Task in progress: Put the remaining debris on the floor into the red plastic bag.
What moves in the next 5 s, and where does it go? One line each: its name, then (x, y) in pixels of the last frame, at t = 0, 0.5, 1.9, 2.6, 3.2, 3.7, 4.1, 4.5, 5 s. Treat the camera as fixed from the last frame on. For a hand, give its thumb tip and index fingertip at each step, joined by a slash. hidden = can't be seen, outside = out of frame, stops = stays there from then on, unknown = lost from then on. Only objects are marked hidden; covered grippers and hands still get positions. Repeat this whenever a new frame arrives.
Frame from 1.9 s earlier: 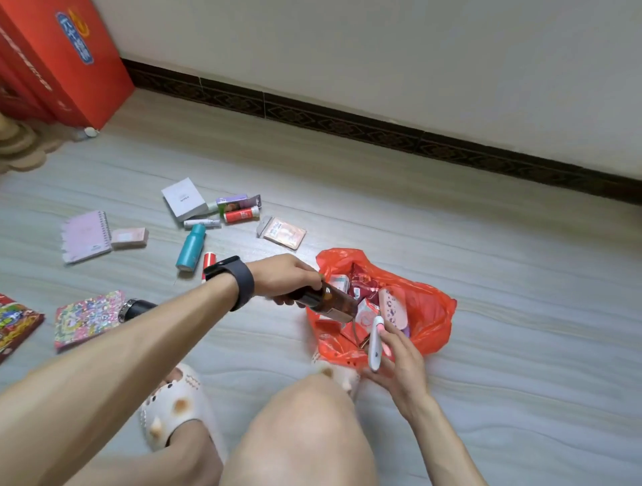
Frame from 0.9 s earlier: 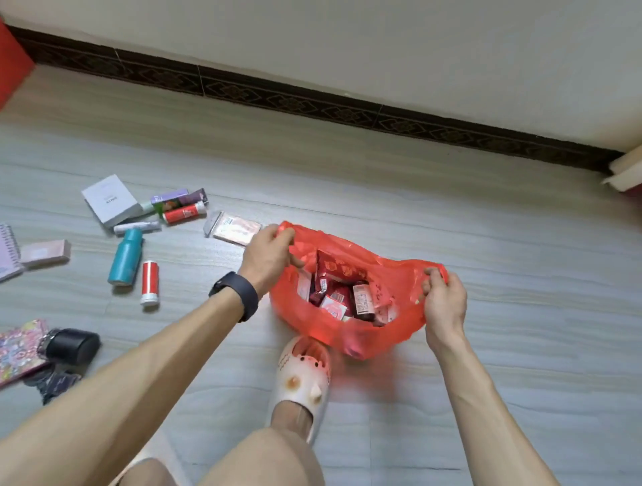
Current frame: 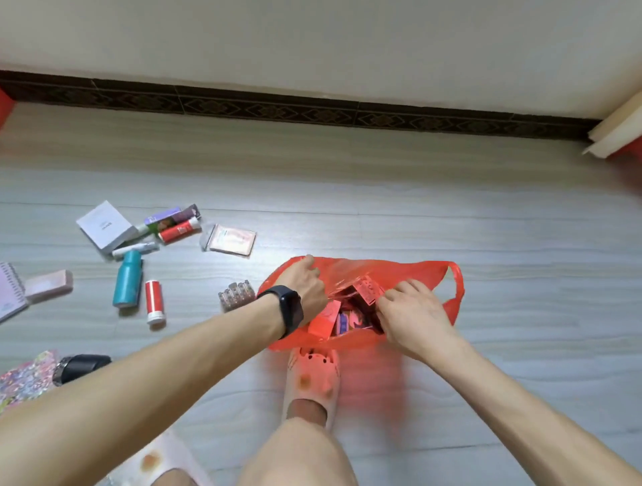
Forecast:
red plastic bag: (359, 303) (359, 300) (355, 287) stops
hair claw clip: (237, 296) (237, 296) (237, 296) (227, 293) (161, 343) (257, 251) (386, 305) (351, 321) (351, 321)
small flat black pack: (105, 441) (105, 441) (105, 441) (114, 418) (77, 424) (153, 299) hidden hidden hidden
left hand: (313, 296)/(307, 297) (332, 317)/(341, 318) (58, 316)/(75, 289) (110, 425)/(127, 407) (95, 413)/(97, 408) (193, 276)/(192, 254) (344, 290)/(351, 273) (276, 335)/(298, 279) (124, 297)/(148, 253)
right hand: (384, 318)/(387, 316) (390, 303)/(387, 281) (192, 307)/(163, 278) (226, 314)/(206, 297) (143, 357)/(146, 339) (231, 228)/(236, 217) (400, 289)/(397, 292) (360, 344)/(361, 286) (241, 307)/(212, 252)

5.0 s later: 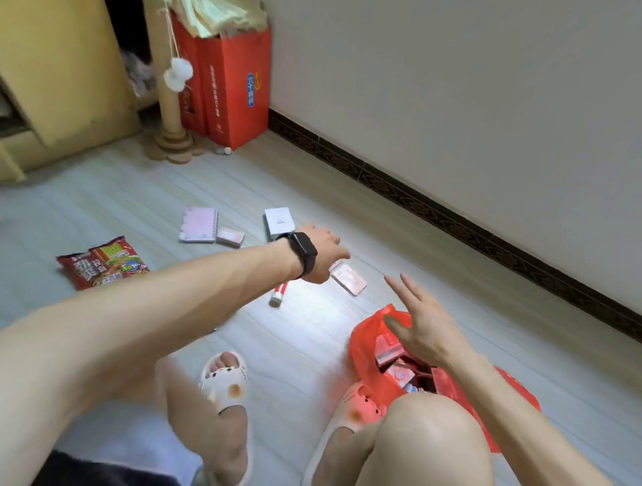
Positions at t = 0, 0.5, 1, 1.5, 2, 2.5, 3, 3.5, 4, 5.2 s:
red tube with white cap: (279, 294) (279, 294) (279, 294) (279, 328) (288, 287) (392, 289) (455, 383) (424, 364) hidden hidden
dark keychain with round tag: (199, 322) (199, 322) (205, 320) (192, 350) (206, 287) (346, 237) (439, 351) hidden hidden hidden
black cylinder with metal rim: (221, 302) (221, 302) (221, 302) (221, 302) (221, 302) (221, 302) (221, 302) (221, 302) (221, 302) (255, 318)
flat peach packet with hang tab: (348, 278) (348, 278) (348, 278) (348, 278) (348, 278) (348, 278) (348, 278) (348, 278) (348, 278) (310, 309)
left hand: (328, 269)/(348, 253) (197, 295)/(202, 272) (210, 334)/(209, 313) (194, 368)/(196, 347) (213, 289)/(212, 273) (361, 241)/(356, 230) (439, 362)/(443, 337) (383, 338)/(399, 317) (260, 273)/(266, 257) (265, 327)/(257, 305)
right hand: (386, 317)/(388, 273) (279, 289)/(266, 260) (265, 291)/(268, 277) (269, 342)/(275, 343) (295, 289)/(287, 290) (410, 300)/(397, 299) (467, 398)/(457, 387) (428, 380)/(428, 355) (353, 294)/(351, 269) (300, 332)/(305, 312)

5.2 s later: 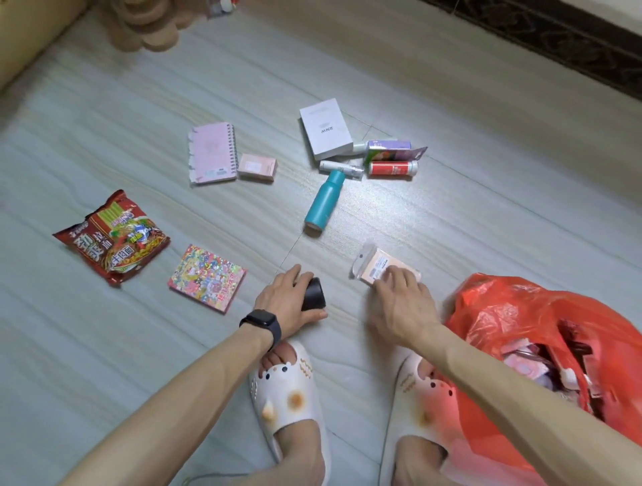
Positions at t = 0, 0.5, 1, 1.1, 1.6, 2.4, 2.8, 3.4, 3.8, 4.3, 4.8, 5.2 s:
red plastic bag: (547, 356) (547, 356) (547, 356) (547, 356) (547, 356) (547, 356) (524, 379) (517, 341) (509, 324) (493, 348) (509, 345) (509, 345)
black cylinder with metal rim: (311, 294) (300, 299) (422, 295) (515, 312) (604, 465) (519, 364) stops
flat peach packet with hang tab: (386, 269) (371, 291) (560, 405) outside outside (603, 382) (610, 410) (610, 410) hidden hidden hidden hidden
left hand: (326, 309)/(312, 272) (317, 319)/(305, 279) (456, 341)/(447, 281) (566, 375)/(543, 294) outside/(609, 426) (498, 338)/(571, 314) (519, 371)/(522, 335) (518, 317)/(524, 289) (541, 333)/(480, 298) (406, 345)/(467, 284) (482, 333)/(517, 302) (148, 330)/(174, 245)
right hand: (376, 310)/(380, 278) (368, 309)/(369, 282) (587, 425)/(598, 379) outside outside (602, 420)/(588, 375) outside outside (636, 396)/outside (554, 448)/(598, 369) (593, 424)/(594, 364) (384, 375)/(357, 288)

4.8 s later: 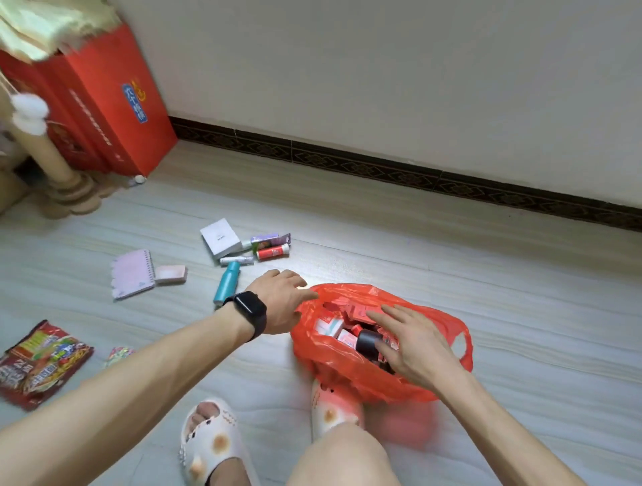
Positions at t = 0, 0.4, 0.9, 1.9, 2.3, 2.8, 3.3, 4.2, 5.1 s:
teal bottle: (227, 284) (227, 284) (227, 284) (226, 314) (258, 313) (356, 338) hidden hidden hidden
colorful patterned flat box: (118, 356) (118, 356) (118, 356) (136, 378) (133, 343) (241, 274) (344, 332) (348, 341) hidden
left hand: (304, 308)/(321, 288) (86, 334)/(101, 290) (71, 398)/(67, 354) (151, 397)/(140, 355) (148, 358)/(133, 313) (239, 309)/(254, 242) (340, 372)/(350, 297) (306, 325)/(319, 296) (53, 370)/(55, 341)
right hand: (375, 339)/(367, 307) (219, 315)/(199, 278) (196, 347)/(181, 322) (226, 335)/(214, 326) (247, 330)/(245, 310) (362, 349)/(366, 328) (345, 326)/(339, 325) (351, 344)/(343, 323) (172, 310)/(163, 297)

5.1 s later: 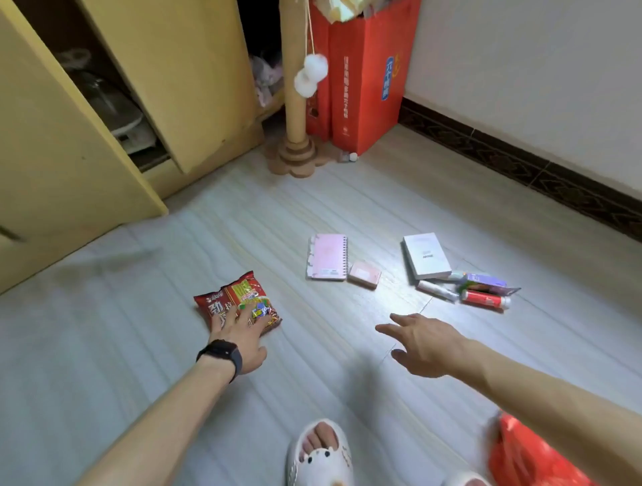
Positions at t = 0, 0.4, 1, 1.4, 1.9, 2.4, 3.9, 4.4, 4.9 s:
red instant noodle packet: (239, 306) (241, 306) (267, 351) (343, 308) (549, 401) outside outside stops
small pink box: (364, 274) (364, 274) (365, 352) (462, 311) outside hidden hidden hidden hidden
red tube with white cap: (485, 299) (485, 299) (485, 299) (485, 299) (485, 299) (485, 299) (485, 299) (485, 299) (478, 325)
left hand: (263, 343)/(267, 311) (264, 328)/(246, 280) (288, 368)/(264, 319) (363, 341)/(353, 267) (589, 473)/(600, 353) outside (493, 357)/(506, 327) (378, 347)/(382, 318) (437, 325)/(461, 306)
right hand: (391, 347)/(377, 320) (352, 287)/(356, 258) (367, 350)/(366, 337) (476, 327)/(464, 297) outside outside (619, 436)/(608, 392) (481, 324)/(479, 296) (490, 334)/(485, 329)

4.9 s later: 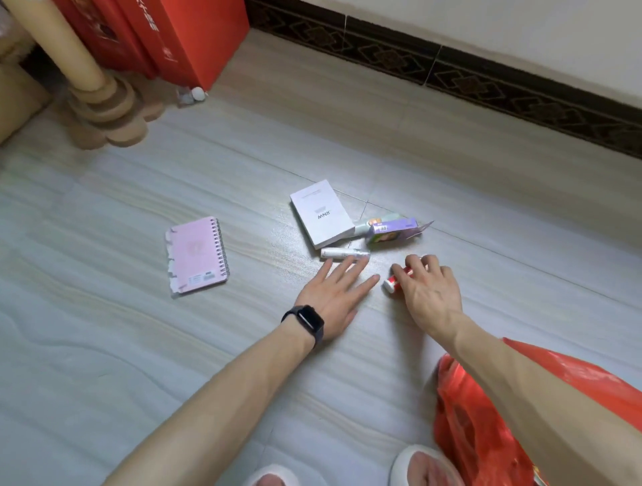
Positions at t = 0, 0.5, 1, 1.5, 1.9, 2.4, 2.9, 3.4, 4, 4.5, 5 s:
red instant noodle packet: (547, 429) (547, 429) (547, 429) (547, 429) (559, 434) (561, 425) stops
red tube with white cap: (400, 279) (413, 334) outside outside outside outside outside hidden hidden hidden hidden
slim white wrapped tube: (344, 255) (367, 289) (421, 371) outside outside outside outside stops
purple and green box: (397, 231) (397, 231) (397, 231) (397, 231) (397, 231) (397, 231) (397, 231) (397, 231) (374, 237) (349, 337) outside
pale green tube: (365, 226) (365, 226) (365, 226) (365, 226) (365, 226) (365, 226) (365, 226) (365, 226) (360, 233) (316, 315) (511, 430)
left hand: (353, 300)/(375, 269) (287, 341)/(321, 315) (420, 381)/(467, 333) outside outside outside/(585, 485) (541, 396)/(577, 325) (268, 342)/(266, 294) (292, 341)/(271, 300) (306, 327)/(294, 305) (554, 448)/(515, 402)
right hand: (414, 289)/(408, 283) (407, 326)/(405, 318) outside outside outside outside outside (404, 345)/(392, 294) (376, 246)/(373, 227) (338, 357)/(342, 320) outside

